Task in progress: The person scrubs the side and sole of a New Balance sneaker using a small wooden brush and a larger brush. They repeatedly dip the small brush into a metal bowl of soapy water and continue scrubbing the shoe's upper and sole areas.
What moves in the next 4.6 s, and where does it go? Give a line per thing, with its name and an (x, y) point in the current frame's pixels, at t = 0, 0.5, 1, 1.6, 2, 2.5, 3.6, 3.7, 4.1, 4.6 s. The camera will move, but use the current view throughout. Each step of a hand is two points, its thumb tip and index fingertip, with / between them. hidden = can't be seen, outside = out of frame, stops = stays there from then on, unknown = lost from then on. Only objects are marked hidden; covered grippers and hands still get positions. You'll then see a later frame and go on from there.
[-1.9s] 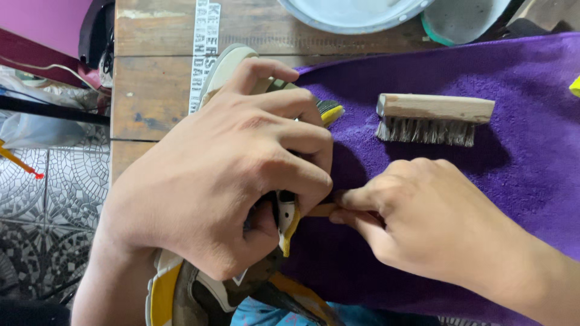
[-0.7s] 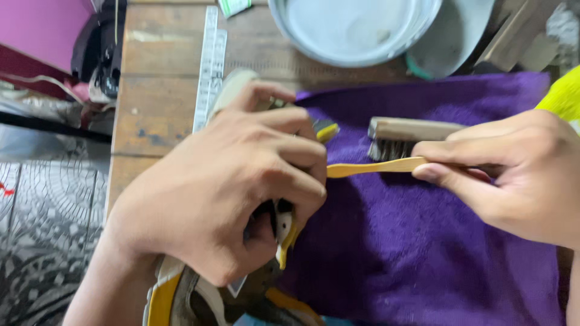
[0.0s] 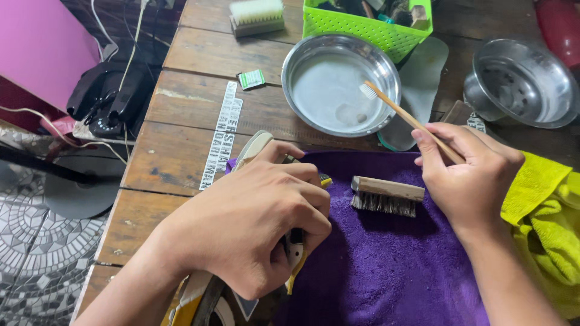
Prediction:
olive and yellow New Balance sneaker: (237, 302) (237, 301) (231, 305) (232, 302) (229, 296) (234, 266) (220, 223) (218, 229) (234, 229) (236, 231)
wooden toothbrush: (412, 122) (401, 126) (398, 126) (397, 124) (396, 120) (396, 126) (415, 132) (416, 137) (424, 137) (433, 142)
left hand: (281, 256)/(285, 259) (265, 268)/(286, 256) (266, 267)/(285, 259) (266, 263)/(286, 257) (257, 263)/(274, 253) (244, 226)/(243, 215) (238, 132)/(266, 113) (231, 135)/(265, 119) (260, 133)/(270, 120) (237, 146)/(270, 108)
right hand: (418, 124)/(422, 130) (410, 133)/(411, 129) (406, 135)/(403, 130) (403, 135)/(399, 132) (401, 135)/(398, 133) (404, 135)/(400, 133) (420, 140)/(424, 142) (420, 139)/(427, 142) (433, 140)/(432, 132) (441, 143)/(440, 140)

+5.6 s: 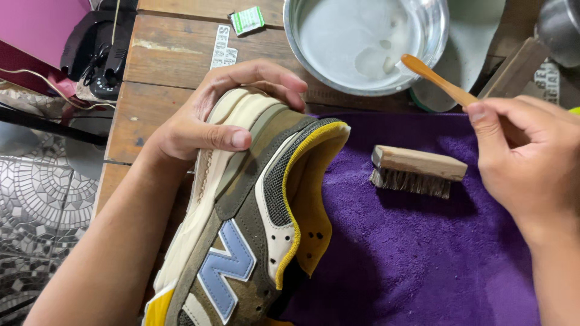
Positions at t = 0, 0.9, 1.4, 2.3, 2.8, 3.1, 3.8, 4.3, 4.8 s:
olive and yellow New Balance sneaker: (240, 231) (252, 239) (285, 237) stops
wooden toothbrush: (467, 100) (367, 226) (385, 238) (370, 241) (374, 223) (387, 227) (338, 220) (373, 244) (356, 235)
left hand: (245, 143)/(298, 92) (263, 139)/(302, 110) (291, 142)/(315, 123) (287, 139)/(316, 122) (286, 138)/(316, 121) (285, 138)/(314, 122) (284, 139)/(313, 123) (284, 139)/(315, 122) (285, 137)/(318, 122)
right hand: (477, 98)/(476, 111) (377, 229)/(402, 238) (387, 242)/(388, 241) (382, 241)/(385, 235) (381, 227)/(395, 233) (393, 233)/(390, 227) (361, 221)/(370, 232) (379, 242)/(374, 243) (369, 242)/(385, 254)

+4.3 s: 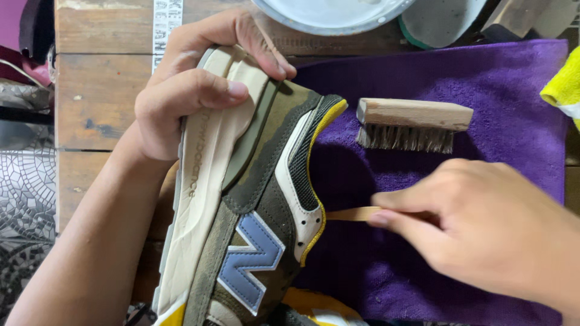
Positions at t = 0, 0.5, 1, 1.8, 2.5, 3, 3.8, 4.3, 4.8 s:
olive and yellow New Balance sneaker: (246, 222) (250, 218) (249, 219) (248, 220) (247, 218) (244, 218) (233, 221) (234, 224) (241, 224)
wooden toothbrush: (364, 214) (346, 205) (370, 227) (333, 217) (384, 182) (344, 203) (348, 200) (321, 191) (355, 148)
left hand: (231, 102)/(276, 76) (232, 99)/(280, 76) (232, 102)/(277, 79) (231, 101)/(277, 77) (230, 99)/(275, 78) (229, 99)/(274, 77) (227, 107)/(276, 88) (230, 105)/(275, 89) (235, 107)/(281, 90)
right hand: (371, 212)/(366, 212) (360, 212)/(378, 224) (376, 228)/(380, 238) (348, 219)/(356, 215) (381, 175)/(395, 174) (360, 196)/(377, 204) (354, 200)/(375, 207) (343, 180)/(361, 186) (365, 153)/(376, 162)

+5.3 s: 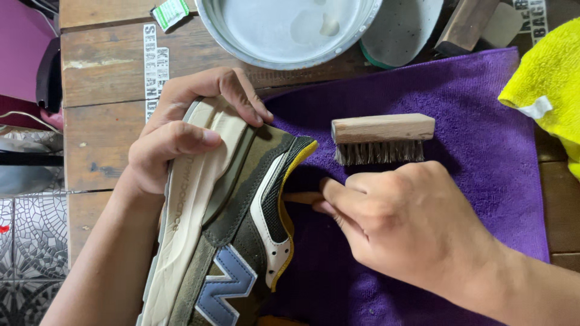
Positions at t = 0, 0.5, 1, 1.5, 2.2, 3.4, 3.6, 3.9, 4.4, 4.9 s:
olive and yellow New Balance sneaker: (225, 248) (221, 246) (226, 246) (228, 247) (222, 245) (216, 250) (216, 248) (217, 249) (218, 246) (212, 247)
wooden toothbrush: (310, 197) (328, 183) (339, 187) (337, 179) (324, 220) (349, 171) (333, 215) (344, 179) (338, 182) (336, 184)
right hand: (326, 197)/(334, 192) (344, 187)/(366, 185) (348, 194)/(370, 201) (345, 185)/(384, 204) (338, 239)/(342, 212) (366, 186)/(363, 181) (346, 224)/(349, 208) (363, 188)/(375, 190) (354, 194)/(345, 183) (352, 194)/(350, 186)

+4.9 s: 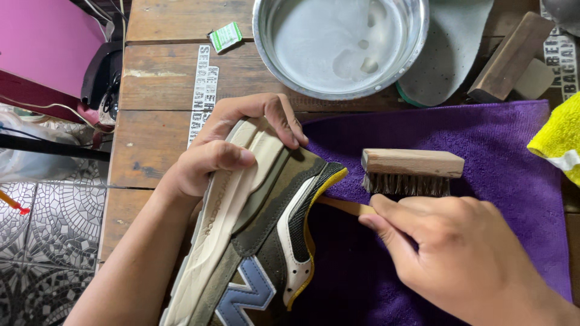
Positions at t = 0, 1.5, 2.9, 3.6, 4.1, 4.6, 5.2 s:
olive and yellow New Balance sneaker: (246, 259) (247, 272) (248, 275) (251, 272) stops
wooden toothbrush: (357, 209) (343, 211) (367, 189) (394, 195) (380, 185) (434, 171) (413, 173)
left hand: (252, 162)/(293, 150) (249, 168)/(292, 150) (251, 171)/(293, 152) stops
right hand: (373, 221)/(371, 213) (357, 231)/(370, 238) (373, 206)/(376, 204) (404, 200)/(412, 201) (392, 180)/(404, 188) (432, 164)/(437, 162) (416, 168)/(426, 172)

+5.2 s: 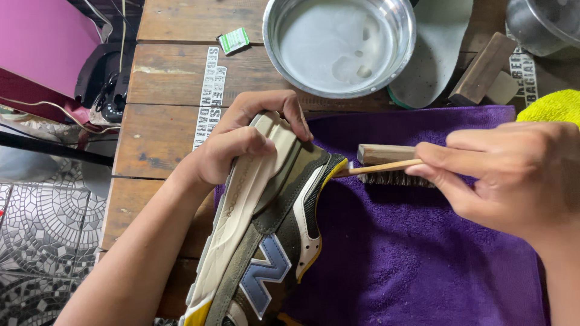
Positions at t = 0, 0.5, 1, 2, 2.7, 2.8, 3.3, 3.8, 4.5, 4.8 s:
olive and yellow New Balance sneaker: (263, 246) (261, 247) (227, 257) (228, 263) (227, 261) (225, 262) (224, 262) (225, 263) (225, 269) (226, 268)
wooden toothbrush: (403, 165) (355, 194) (354, 208) (373, 211) (358, 209) (349, 215) (347, 215) (334, 229) (360, 207) (366, 200)
left hand: (265, 155)/(300, 144) (264, 155)/(300, 145) (250, 169)/(286, 166) (249, 176)/(285, 168) stops
right hand: (405, 160)/(414, 164) (374, 199)/(372, 192) (362, 216)/(366, 212) (381, 217)/(372, 207) (373, 213)/(367, 206) (364, 220)/(358, 211) (359, 222)/(351, 214) (356, 225)/(350, 223) (380, 213)/(372, 200) (383, 207)/(377, 194)

